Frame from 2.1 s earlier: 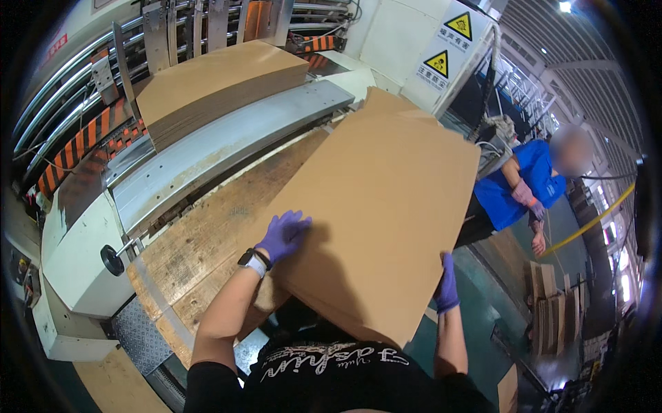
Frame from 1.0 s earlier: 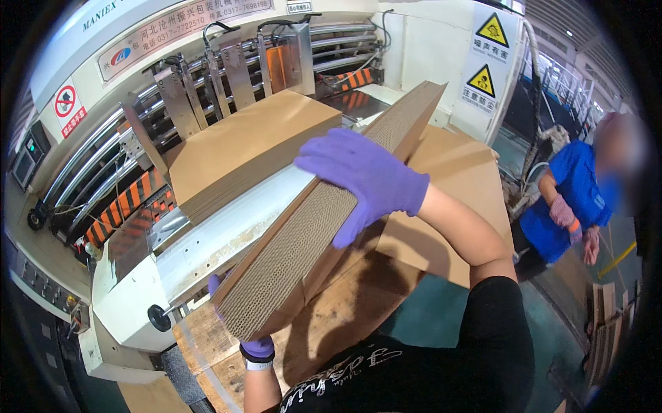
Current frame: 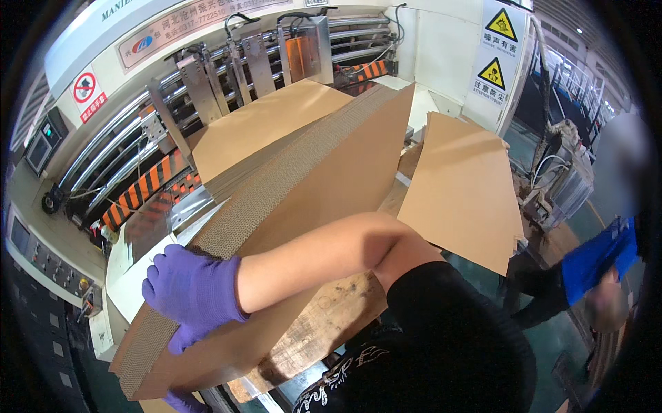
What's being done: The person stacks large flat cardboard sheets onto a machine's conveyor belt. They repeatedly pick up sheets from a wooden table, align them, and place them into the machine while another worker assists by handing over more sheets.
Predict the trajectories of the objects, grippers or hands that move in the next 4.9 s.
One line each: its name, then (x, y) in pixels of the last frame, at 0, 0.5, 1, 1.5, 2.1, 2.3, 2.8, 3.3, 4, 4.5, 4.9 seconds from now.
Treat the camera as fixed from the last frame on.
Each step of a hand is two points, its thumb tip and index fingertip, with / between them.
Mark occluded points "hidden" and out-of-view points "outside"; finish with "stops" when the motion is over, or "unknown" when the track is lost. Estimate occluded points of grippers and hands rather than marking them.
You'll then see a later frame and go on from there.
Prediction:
stack of brown cardboard sheets: (290, 222) (285, 239) (274, 223) (257, 237) (234, 219) (228, 190) (256, 140) (268, 145) (258, 123) (255, 134) (262, 121)
left hand: (161, 385)/(155, 375) (159, 390)/(162, 381) (141, 383)/(142, 373) (162, 390)/(164, 380) (114, 364)/(112, 350) (79, 306)/(79, 290) (138, 182)/(150, 184) (201, 213)/(211, 215) (202, 193)/(189, 189) (215, 174)/(203, 166) (231, 182)/(216, 171)
right hand: (185, 348)/(170, 285) (394, 87)/(399, 67) (372, 107)/(352, 111) (386, 148)/(378, 151) (324, 262)/(298, 261) (326, 246)/(300, 242) (330, 146)/(317, 146) (324, 139)/(320, 141) (311, 121)/(314, 130) (328, 101)/(331, 95) (339, 144)/(341, 136)

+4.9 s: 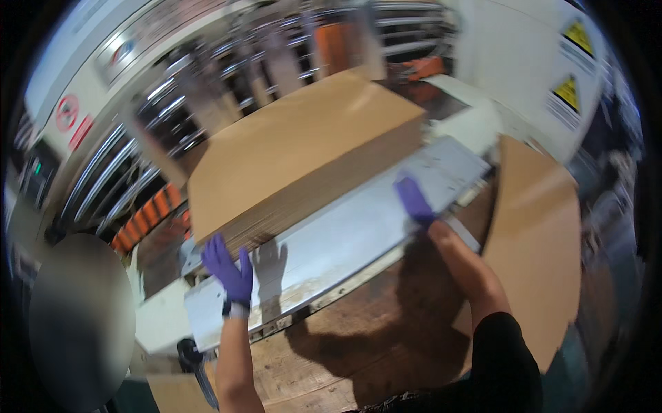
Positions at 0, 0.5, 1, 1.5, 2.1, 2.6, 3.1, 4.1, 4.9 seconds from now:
stack of brown cardboard sheets: (533, 248) (533, 248) (532, 250) (527, 247) (513, 274) (496, 370) (471, 338) (427, 260) (374, 242)
left hand: (244, 252)/(221, 238) (405, 356)/(402, 338) (462, 293)/(453, 281) (480, 260)/(474, 260) (447, 304)/(442, 298) (393, 378)/(404, 369) (341, 383)/(357, 372) outside outside
right hand: (399, 189)/(402, 175) (555, 351)/(561, 345) (572, 319)/(575, 318) (574, 288)/(564, 291) (543, 351)/(534, 349) outside unknown

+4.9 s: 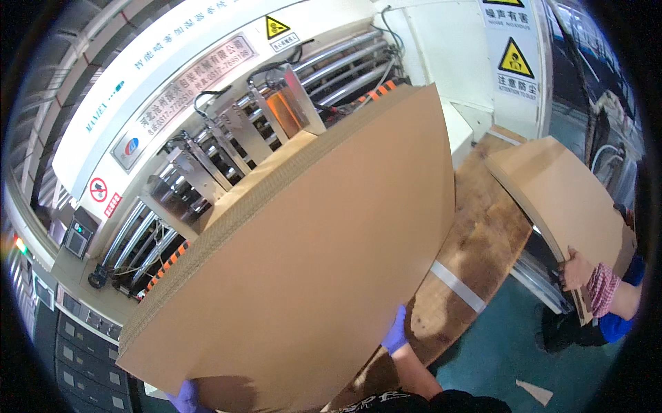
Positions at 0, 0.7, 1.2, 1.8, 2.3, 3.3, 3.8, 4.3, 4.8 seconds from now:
stack of brown cardboard sheets: (310, 258) (277, 227) (267, 216) (265, 191) (274, 190) (259, 185) stops
stack of brown cardboard sheets: (564, 206) (564, 206) (564, 206) (564, 206) (564, 206) (491, 240) (436, 340) (320, 410) (239, 354)
left hand: (182, 381)/(187, 367) (200, 317)/(224, 309) (190, 294)/(202, 295) (208, 257)/(192, 253) (227, 246)/(218, 239) (394, 274)/(392, 271) (333, 341)/(331, 331) (280, 384)/(288, 372) (266, 372)/(241, 354)
right hand: (403, 304)/(378, 298) (309, 231)/(310, 229) (336, 197)/(360, 186) (288, 192)/(292, 174) (300, 184)/(299, 171) (524, 314)/(516, 311) outside/(477, 406) outside (367, 326)/(359, 321)

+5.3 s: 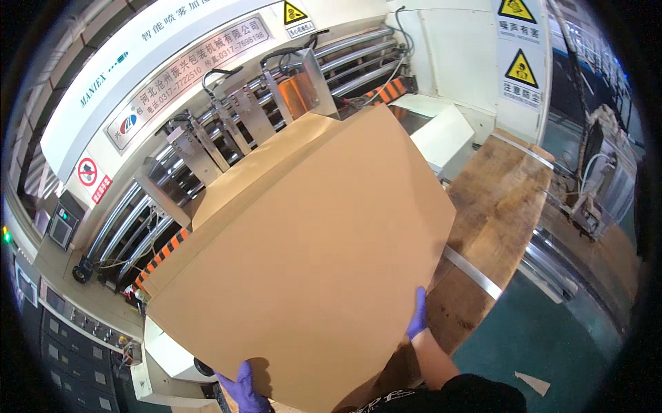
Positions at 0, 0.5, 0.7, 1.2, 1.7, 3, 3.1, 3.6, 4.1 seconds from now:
stack of brown cardboard sheets: (310, 263) (270, 204) (256, 203) (267, 175) (261, 188) (271, 173) stops
left hand: (232, 361)/(249, 358) (168, 307)/(179, 286) (181, 273)/(187, 263) (143, 236)/(143, 229) (222, 231)/(209, 221) (319, 397)/(306, 387) (318, 397)/(302, 385) (299, 402)/(290, 395) (317, 394)/(304, 384)
right hand: (421, 289)/(397, 286) (373, 219)/(357, 213) (330, 190)/(324, 186) (281, 171)/(284, 196) (315, 149)/(312, 135) (406, 364)/(421, 346) (403, 360)/(417, 342) outside outside

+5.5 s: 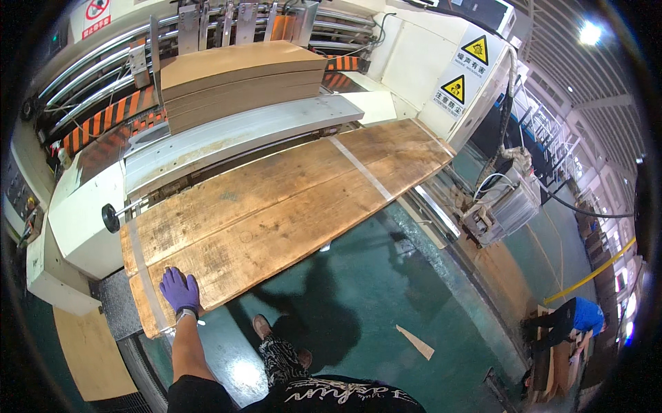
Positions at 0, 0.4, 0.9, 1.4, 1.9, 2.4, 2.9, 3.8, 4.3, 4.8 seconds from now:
right hand: (369, 376)/(370, 375) (359, 381)/(360, 380) (344, 369)/(346, 368) (348, 366)/(350, 369) (350, 366)/(353, 370) (351, 367)/(352, 371) (353, 372)/(353, 377) (348, 364)/(348, 369) (348, 363)/(349, 368) (355, 371)/(356, 373)

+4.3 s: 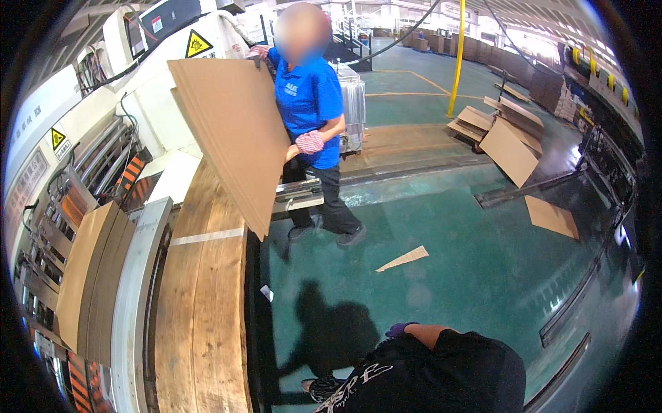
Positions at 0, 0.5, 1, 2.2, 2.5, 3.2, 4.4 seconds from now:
left hand: outside outside outside outside outside outside (225, 392)/(214, 393)
right hand: (384, 338)/(390, 337) (397, 333)/(401, 331) (386, 335)/(394, 334) (392, 338)/(391, 335) (403, 335)/(403, 332) (377, 342)/(377, 341) (309, 321)/(312, 322)

